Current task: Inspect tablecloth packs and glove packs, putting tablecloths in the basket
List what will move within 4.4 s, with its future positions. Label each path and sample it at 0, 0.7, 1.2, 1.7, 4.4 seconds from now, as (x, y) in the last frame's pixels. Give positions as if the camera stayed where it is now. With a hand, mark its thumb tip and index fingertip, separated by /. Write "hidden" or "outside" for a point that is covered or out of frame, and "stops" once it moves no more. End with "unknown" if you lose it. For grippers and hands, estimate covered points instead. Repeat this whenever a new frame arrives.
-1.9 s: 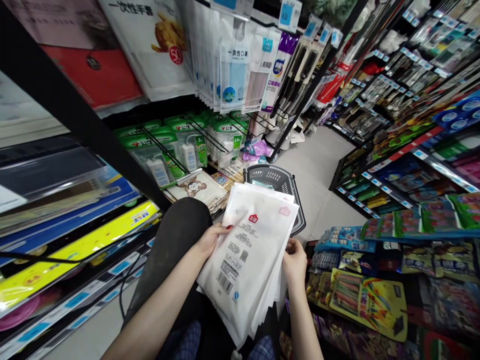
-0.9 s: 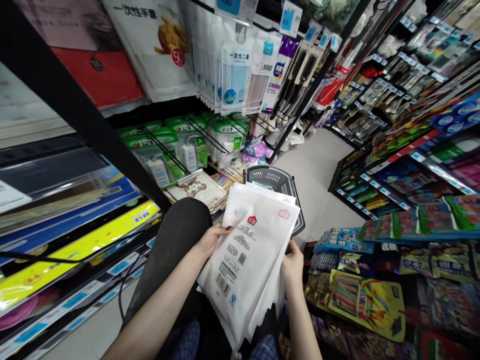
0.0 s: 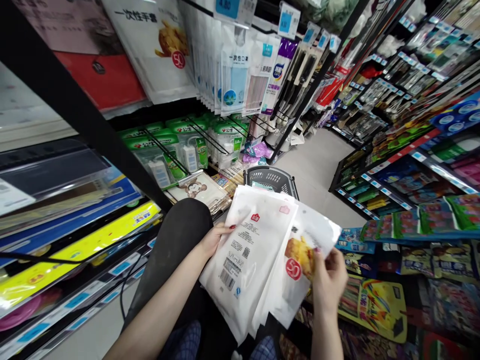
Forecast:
stack of white glove packs: (247, 258) (223, 265) (219, 270) (247, 255) (215, 231)
white disposable glove pack: (302, 262) (265, 262) (261, 258) (249, 257) hidden
left hand: (235, 231)/(238, 226) (241, 232)/(244, 231) (242, 231)/(245, 230) (243, 236)/(245, 230) (206, 220)/(211, 212)
right hand: (318, 250)/(321, 246) (240, 224)/(251, 206) (291, 257)/(293, 262) (282, 264)/(285, 269) (250, 215)/(245, 210)

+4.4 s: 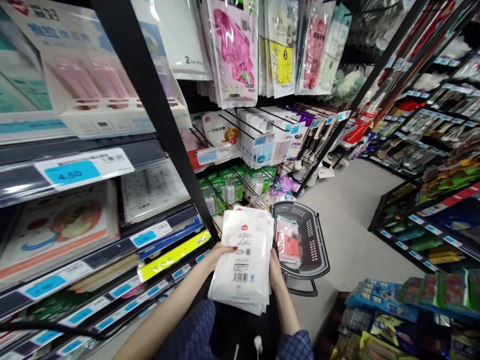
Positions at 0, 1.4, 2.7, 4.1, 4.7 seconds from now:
stack of white glove packs: (242, 259) (249, 256) (239, 259) (231, 263) (236, 259)
white disposable glove pack: hidden hidden hidden (260, 258) (276, 261)
left hand: (238, 250)/(241, 244) (248, 253)/(247, 242) (229, 255)/(232, 241) (222, 267)/(224, 254) (229, 261)/(231, 252)

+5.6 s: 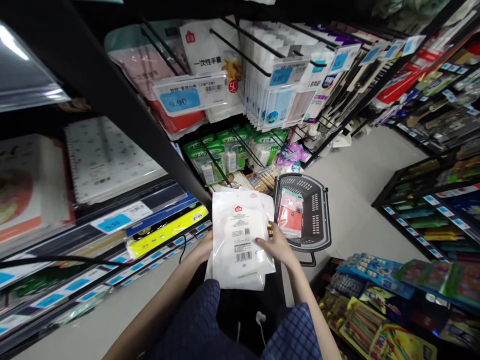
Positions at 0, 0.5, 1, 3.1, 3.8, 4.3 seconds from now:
white disposable glove pack: hidden hidden (266, 231) (301, 217) stops

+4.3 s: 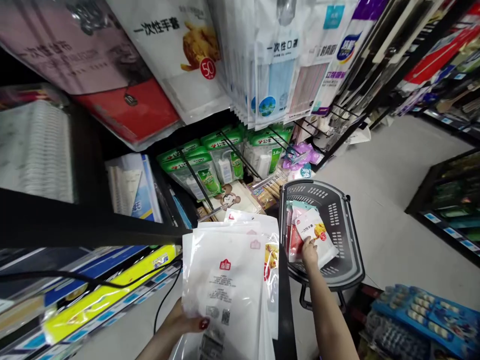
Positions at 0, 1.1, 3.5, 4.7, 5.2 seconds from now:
stack of white glove packs: (227, 295) (216, 342) outside (278, 301) (277, 297)
left hand: (207, 317)/(211, 281) (184, 314)/(211, 298) outside/(238, 328) (256, 262)/(272, 265) (260, 288)/(268, 259)
right hand: (305, 247)/(307, 238) (266, 345)/(278, 301) outside/(307, 332) (306, 326)/(317, 286) (310, 318)/(326, 288)

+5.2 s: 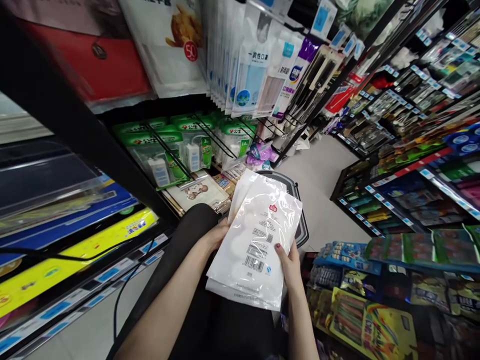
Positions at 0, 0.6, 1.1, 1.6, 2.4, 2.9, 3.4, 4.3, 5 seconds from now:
stack of white glove packs: (255, 240) (245, 247) (250, 239) (238, 220) (259, 247) (265, 249) (260, 245) (255, 238) (245, 239)
white disposable glove pack: (259, 240) (281, 238) (287, 226) (261, 260) (375, 253) hidden hidden hidden hidden
white disposable glove pack: hidden hidden hidden hidden hidden hidden hidden (262, 241) (294, 249)
left hand: (242, 233)/(245, 217) (246, 236)/(251, 222) (247, 237)/(251, 223) (243, 236)/(250, 220) (244, 243)/(251, 229) (237, 249)/(247, 233) (248, 238)/(251, 225) (249, 227)/(251, 223) (250, 230)/(251, 223)
right hand: (279, 244)/(287, 228) (299, 243)/(302, 234) (276, 257)/(286, 233) (281, 255)/(289, 243) (376, 267)/(388, 267) unknown

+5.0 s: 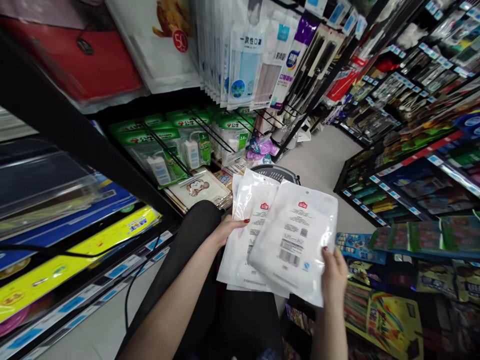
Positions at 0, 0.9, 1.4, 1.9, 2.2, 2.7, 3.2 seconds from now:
stack of white glove packs: (246, 232) (235, 224) (233, 230) (262, 235) (266, 250) stops
white disposable glove pack: (295, 241) (263, 234) (265, 233) (396, 244) (367, 234) hidden hidden
left hand: (251, 223)/(252, 217) (248, 225)/(252, 218) (249, 225)/(252, 218) (249, 227)/(252, 217) (244, 235)/(249, 226) (250, 232)/(253, 222) (252, 230)/(253, 220)
right hand: (325, 250)/(323, 246) (247, 236)/(255, 233) (280, 239)/(288, 233) (385, 260)/(417, 259) (359, 249)/(380, 244) (303, 232)/(304, 223) (299, 228)/(293, 226)

